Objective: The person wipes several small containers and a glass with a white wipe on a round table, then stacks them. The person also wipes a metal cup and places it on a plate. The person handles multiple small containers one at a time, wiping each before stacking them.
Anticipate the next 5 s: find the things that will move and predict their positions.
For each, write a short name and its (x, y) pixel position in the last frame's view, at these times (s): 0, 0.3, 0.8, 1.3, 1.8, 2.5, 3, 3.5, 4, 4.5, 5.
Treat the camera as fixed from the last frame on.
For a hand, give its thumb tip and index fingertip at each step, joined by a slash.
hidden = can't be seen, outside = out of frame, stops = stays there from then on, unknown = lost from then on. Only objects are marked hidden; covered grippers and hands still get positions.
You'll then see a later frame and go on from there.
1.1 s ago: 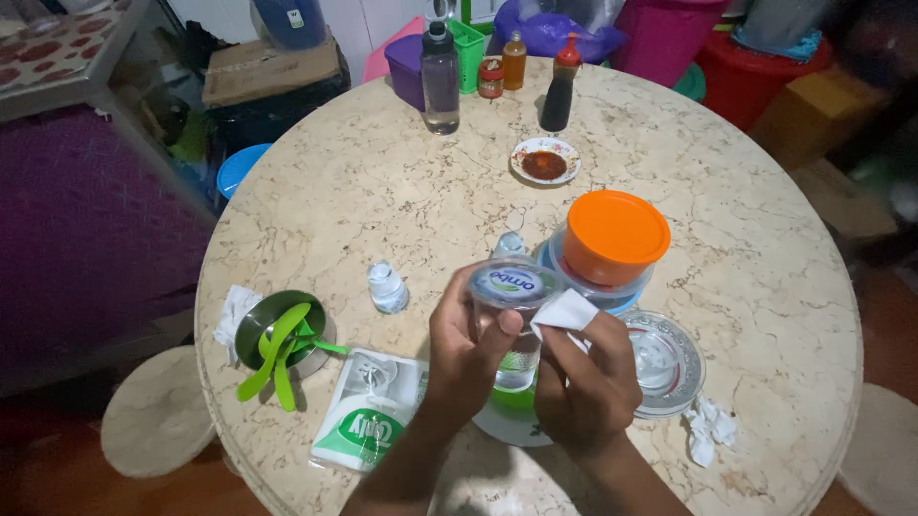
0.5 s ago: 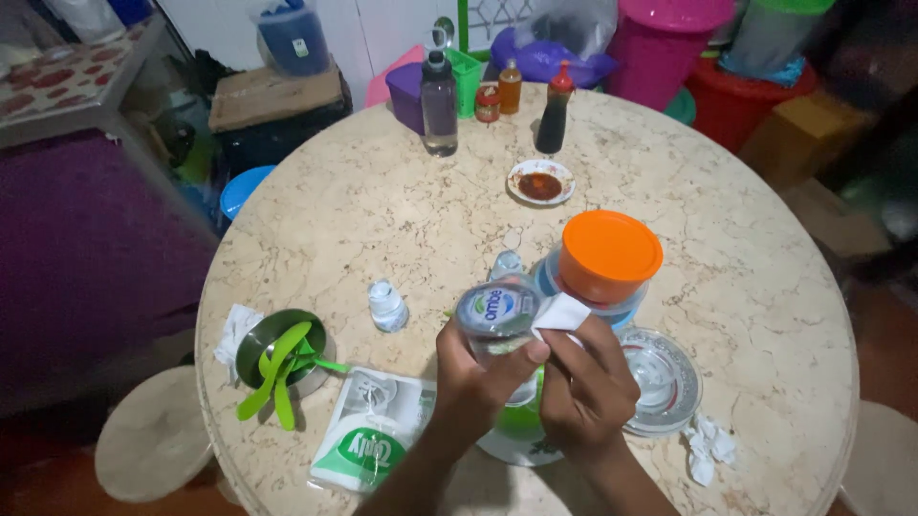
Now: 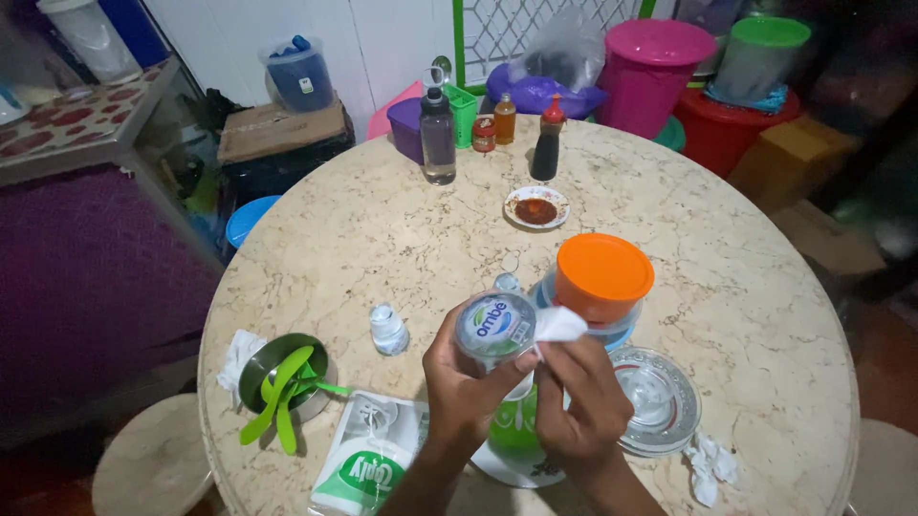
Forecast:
clear sealed Ombe water cup: (499, 344) (512, 341) (497, 341) (520, 348) (514, 358) (463, 337) (449, 333) (443, 349) (424, 346) (435, 343) (447, 346)
folded white wipe: (559, 327) (564, 331) (556, 324) (582, 325) (568, 314) (496, 355) (466, 357) (482, 355) (480, 382) (482, 387) (488, 392)
left hand: (532, 357)/(495, 298) (506, 343)/(501, 307) (460, 329)/(485, 303) (505, 345)/(512, 306) (484, 344)/(513, 315) (414, 329)/(473, 303) (433, 316)/(470, 327) (424, 367)/(450, 310) (431, 355)/(433, 315) (405, 341)/(456, 318) (434, 357)/(477, 327)
right hand: (547, 356)/(541, 344) (559, 363)/(548, 348) (543, 359)/(537, 341) (562, 358)/(560, 345) (561, 353)/(551, 339) (517, 392)/(493, 373) (484, 396)/(468, 373) (498, 382)/(478, 354) (490, 411)/(487, 365) (502, 390)/(494, 359) (495, 400)/(494, 369)

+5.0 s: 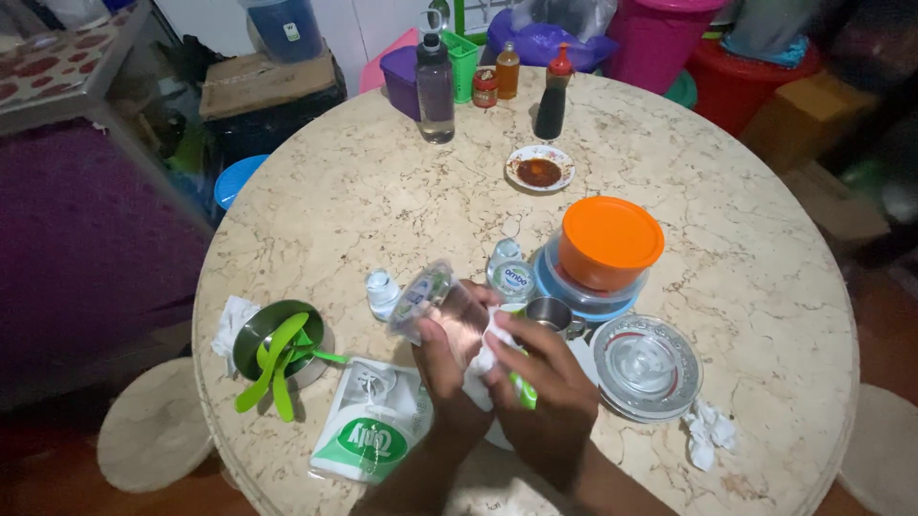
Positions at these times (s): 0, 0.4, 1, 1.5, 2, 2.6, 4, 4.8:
clear sealed Ombe water cup: (443, 314) (478, 319) (480, 307) (445, 315) (487, 327) (489, 310) (500, 330) (439, 269)
folded white wipe: (486, 361) (520, 333) (527, 364) (499, 369) (533, 356) (530, 345) (549, 321) (612, 291)
left hand: (430, 326)/(476, 294) (458, 349)/(461, 289) (514, 317)/(480, 267) (418, 316)/(454, 271) (457, 343)/(496, 300) (491, 321)/(500, 290) (473, 327)/(492, 290) (467, 276)/(414, 231)
right hand: (494, 369)/(493, 338) (526, 347)/(496, 327) (523, 340)/(522, 300) (525, 392)/(488, 327) (540, 345)/(529, 321) (542, 332)/(542, 309) (548, 327)/(533, 316) (644, 301)/(627, 289)

